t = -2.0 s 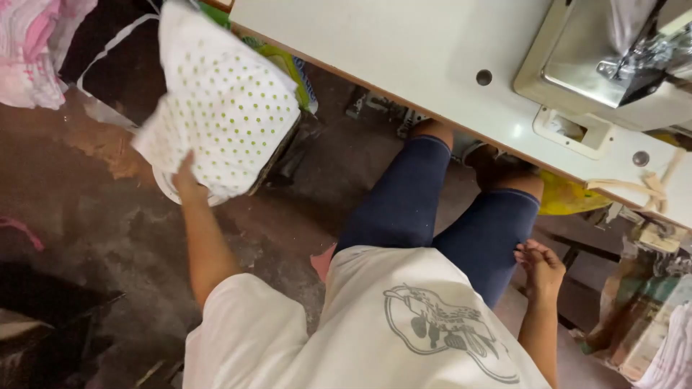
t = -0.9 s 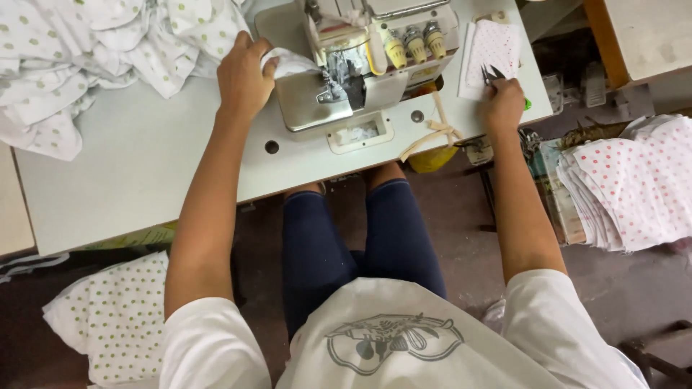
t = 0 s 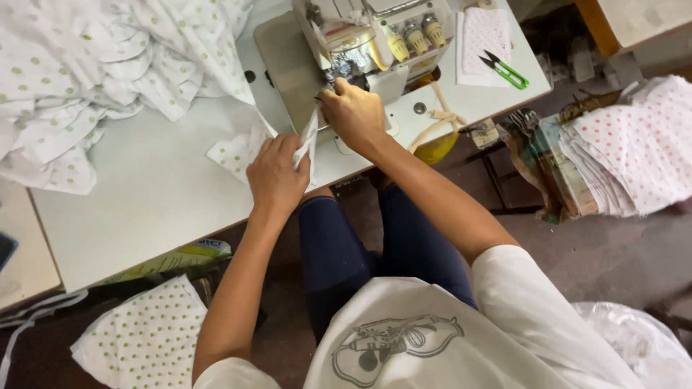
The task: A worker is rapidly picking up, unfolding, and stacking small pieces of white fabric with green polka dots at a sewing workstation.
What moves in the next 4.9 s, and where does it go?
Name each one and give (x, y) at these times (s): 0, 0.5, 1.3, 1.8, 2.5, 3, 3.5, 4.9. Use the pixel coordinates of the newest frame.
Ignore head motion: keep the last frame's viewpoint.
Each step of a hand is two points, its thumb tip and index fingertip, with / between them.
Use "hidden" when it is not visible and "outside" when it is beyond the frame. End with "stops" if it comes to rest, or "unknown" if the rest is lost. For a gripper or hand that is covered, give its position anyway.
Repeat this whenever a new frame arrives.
black thread snips: hidden (478, 139) (499, 166) (627, 350) outside outside hidden (681, 343)
green-dotted fabric piece: (259, 149) (274, 181) (405, 235) (629, 328) outside outside (678, 303) (678, 303)
green-dotted fabric piece: hidden hidden (263, 151) (363, 221) (482, 258) (554, 200) (439, 269) (611, 269)
green-dotted fabric piece: hidden hidden hidden hidden hidden hidden (338, 187) (447, 208)
left hand: (305, 152)/(299, 150) (300, 212)/(298, 214) (423, 250)/(425, 249) (383, 232)/(362, 212) (476, 253)/(478, 244) (504, 205)/(511, 202) (417, 269)/(418, 268) (509, 243)/(483, 232)
right hand: (323, 105)/(327, 103) (462, 140)/(491, 142) (479, 163)/(487, 152) (589, 338)/(588, 320) outside (690, 311)/outside (527, 309)/(514, 322) (652, 318)/(669, 324)

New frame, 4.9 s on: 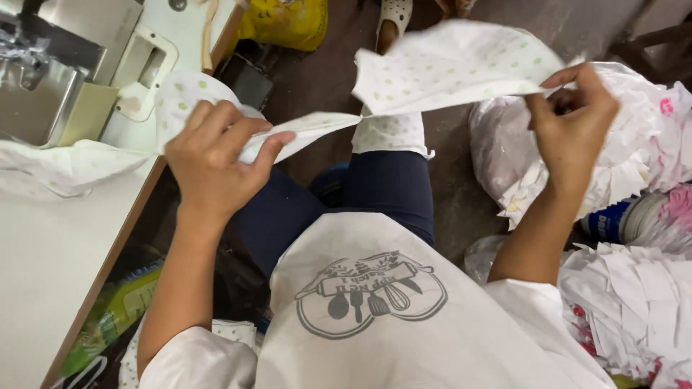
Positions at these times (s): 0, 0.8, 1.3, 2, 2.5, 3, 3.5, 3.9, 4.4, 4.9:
black thread snips: (562, 102) (356, 156) (480, 125) (445, 156) (353, 183) (521, 68) (462, 154) (362, 159) (336, 196) (419, 160)
green-dotted fabric piece: (454, 67) (383, 107) (383, 107) hidden hidden hidden hidden hidden hidden hidden
green-dotted fabric piece: (232, 121) (286, 173) (371, 174) (388, 110) (388, 110) hidden hidden hidden hidden hidden
green-dotted fabric piece: hidden (103, 173) (220, 204) (283, 156) (292, 176) (406, 131) (401, 104) (397, 114) stops
green-dotted fabric piece: hidden hidden hidden (108, 180) (108, 180) (242, 210) (277, 154) (275, 168) (293, 207) (314, 164)
left hand: (295, 125)/(266, 130) (314, 188)/(316, 190) (195, 209)/(208, 202) (319, 180)/(316, 180) (327, 192)/(326, 194) (250, 172)/(203, 149) (317, 177)/(311, 176) (317, 188)/(315, 193) (317, 204)/(316, 210) (299, 160)/(318, 178)
right hand: (531, 90)/(544, 88) (343, 160)/(341, 154) (441, 137)/(456, 127) (435, 150)/(442, 147) (339, 207)/(322, 179) (480, 60)/(484, 47) (451, 148)/(458, 146) (348, 155)/(347, 154) (327, 231)/(294, 192) (301, 226)/(299, 215)

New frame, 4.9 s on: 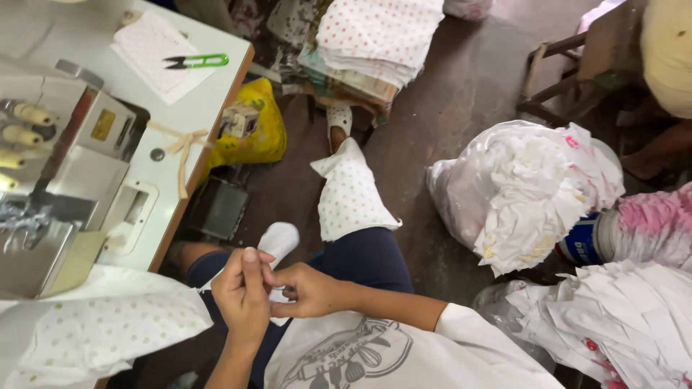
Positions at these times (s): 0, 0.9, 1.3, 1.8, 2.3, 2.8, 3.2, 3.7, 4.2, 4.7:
black thread snips: (356, 230) (465, 147) (417, 216) (317, 238) (415, 140) (408, 214) (322, 236) (382, 161) (422, 178) (426, 148)
green-dotted fabric piece: (276, 254) (365, 132) (346, 187) (346, 187) hidden hidden hidden hidden hidden hidden
green-dotted fabric piece: (114, 324) (252, 204) (258, 253) (261, 265) (342, 188) (350, 179) (340, 186) hidden hidden hidden
green-dotted fabric piece: hidden hidden (120, 296) (120, 296) (234, 279) (257, 258) (263, 271) (318, 219) (367, 151) (355, 131)
green-dotted fabric piece: hidden hidden hidden hidden hidden (73, 321) (73, 321) (186, 304) (273, 254) (262, 177)
left hand: (250, 252)/(271, 264) (252, 204)/(247, 210) (291, 263)/(289, 262) (296, 271)/(297, 273) (191, 237)/(186, 243) (278, 262)/(277, 263) (289, 276)/(291, 282) (181, 277)/(152, 302) (281, 243)/(284, 240) (245, 198)/(247, 192)
right hand: (268, 312)/(265, 302) (446, 133)/(446, 130) (403, 214)/(412, 214) (308, 254)/(298, 239) (385, 128)/(387, 126) (394, 212)/(400, 209) (314, 236)/(311, 233) (352, 160)/(361, 156) (409, 179)/(404, 174) (409, 142)/(411, 140)

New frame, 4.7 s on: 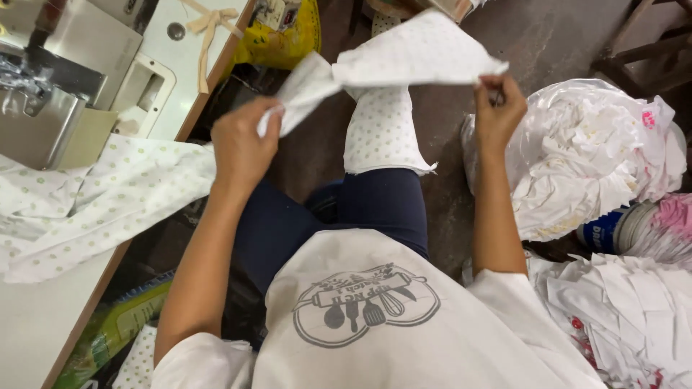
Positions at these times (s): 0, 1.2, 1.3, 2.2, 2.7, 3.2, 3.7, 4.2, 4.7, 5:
black thread snips: (496, 95) (456, 93) (508, 95) (350, 157) (491, 162) (519, 135) (482, 161) (435, 194) (547, 125) (450, 169)
green-dotted fabric piece: (301, 92) (368, 151) (403, 106) (373, 119) (373, 119) hidden hidden hidden hidden hidden
green-dotted fabric piece: hidden (215, 177) (236, 156) (281, 186) (378, 192) (422, 72) (382, 122) (382, 122) hidden hidden
green-dotted fabric piece: hidden hidden hidden (107, 218) (210, 221) (272, 125) (268, 184) (327, 237) (439, 73) (393, 112)
green-dotted fabric piece: hidden hidden hidden hidden hidden (108, 209) (108, 209) (198, 247) (210, 135) (270, 179)
left hand: (277, 113)/(279, 107) (243, 187)/(214, 162) (249, 147)/(214, 160) (318, 193)/(315, 192) (233, 234)/(217, 224) (287, 154)/(270, 164) (313, 196)/(309, 203) (237, 244)/(241, 247) (293, 161)/(266, 158) (306, 193)/(298, 195)
right hand: (478, 84)/(482, 81) (420, 83)/(435, 87) (479, 77)/(487, 76) (336, 157)/(333, 152) (452, 177)/(448, 160) (493, 116)/(500, 117) (359, 172)/(357, 160) (418, 224)/(408, 205) (510, 116)/(514, 97) (435, 168)/(448, 163)

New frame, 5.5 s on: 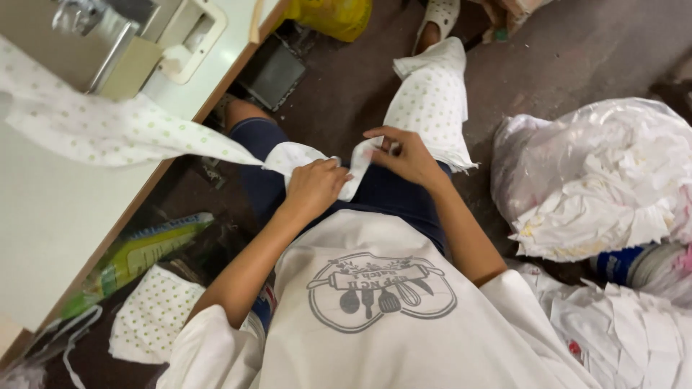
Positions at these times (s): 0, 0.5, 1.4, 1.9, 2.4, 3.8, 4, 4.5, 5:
black thread snips: (391, 147) (542, 162) (612, 133) (551, 169) (483, 209) (424, 208) (511, 113) (505, 161) (386, 152)
green-dotted fabric piece: (319, 164) (450, 130) (511, 61) (429, 110) (429, 110) hidden hidden hidden hidden
green-dotted fabric piece: (124, 132) (269, 154) (342, 86) (326, 171) (357, 231) (439, 92) (439, 92) hidden hidden
green-dotted fabric piece: hidden hidden hidden (218, 122) (221, 164) (344, 215) (383, 164) (460, 82) (427, 105)
green-dotted fabric piece: hidden hidden hidden hidden hidden (148, 161) (238, 180) (296, 130) (306, 172)
left hand: (349, 177)/(345, 178) (270, 180)/(251, 159) (320, 115)/(311, 111) (336, 189)/(340, 188) (274, 212)/(278, 209) (299, 234)/(288, 229) (234, 173)/(213, 174) (329, 159)/(327, 160) (335, 181)/(336, 182)
right hand: (372, 154)/(367, 134) (508, 151)/(497, 125) (591, 112)/(599, 107) (398, 156)/(400, 144) (461, 241)/(463, 236) (402, 229)/(403, 223) (477, 121)/(475, 116) (485, 154)/(486, 142) (377, 151)/(373, 146)

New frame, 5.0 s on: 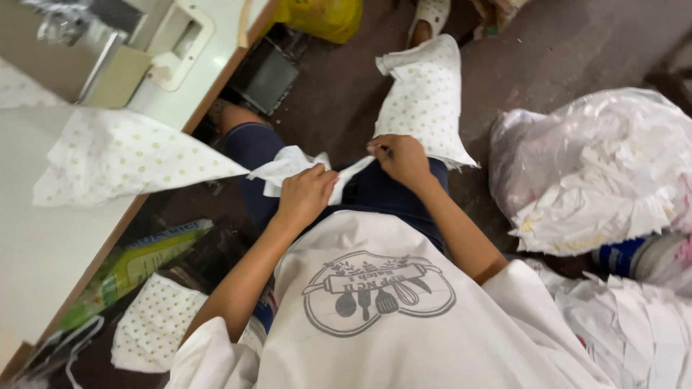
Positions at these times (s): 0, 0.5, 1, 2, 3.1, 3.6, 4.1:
black thread snips: (383, 150) (493, 141) (689, 217) hidden (679, 94) (461, 155) (391, 218)
green-dotted fabric piece: (303, 173) (368, 144) (532, 220) (437, 114) (437, 114) hidden hidden
green-dotted fabric piece: (124, 157) (230, 180) (312, 211) (321, 176) (573, 49) (426, 108) (426, 108)
green-dotted fabric piece: hidden hidden hidden (203, 131) (350, 115) (300, 166) (332, 216)
left hand: (333, 181)/(334, 182) (249, 222)/(194, 151) (263, 214)/(263, 220) (342, 193)/(346, 190) (285, 92)/(265, 121) (326, 187)/(326, 184) (325, 243)/(329, 241)
right hand: (374, 149)/(369, 144) (448, 129)/(441, 126) (600, 203)/(616, 175) (393, 160)/(396, 148) (666, 53)/(666, 70) (455, 151)/(457, 141) (375, 244)/(361, 235)

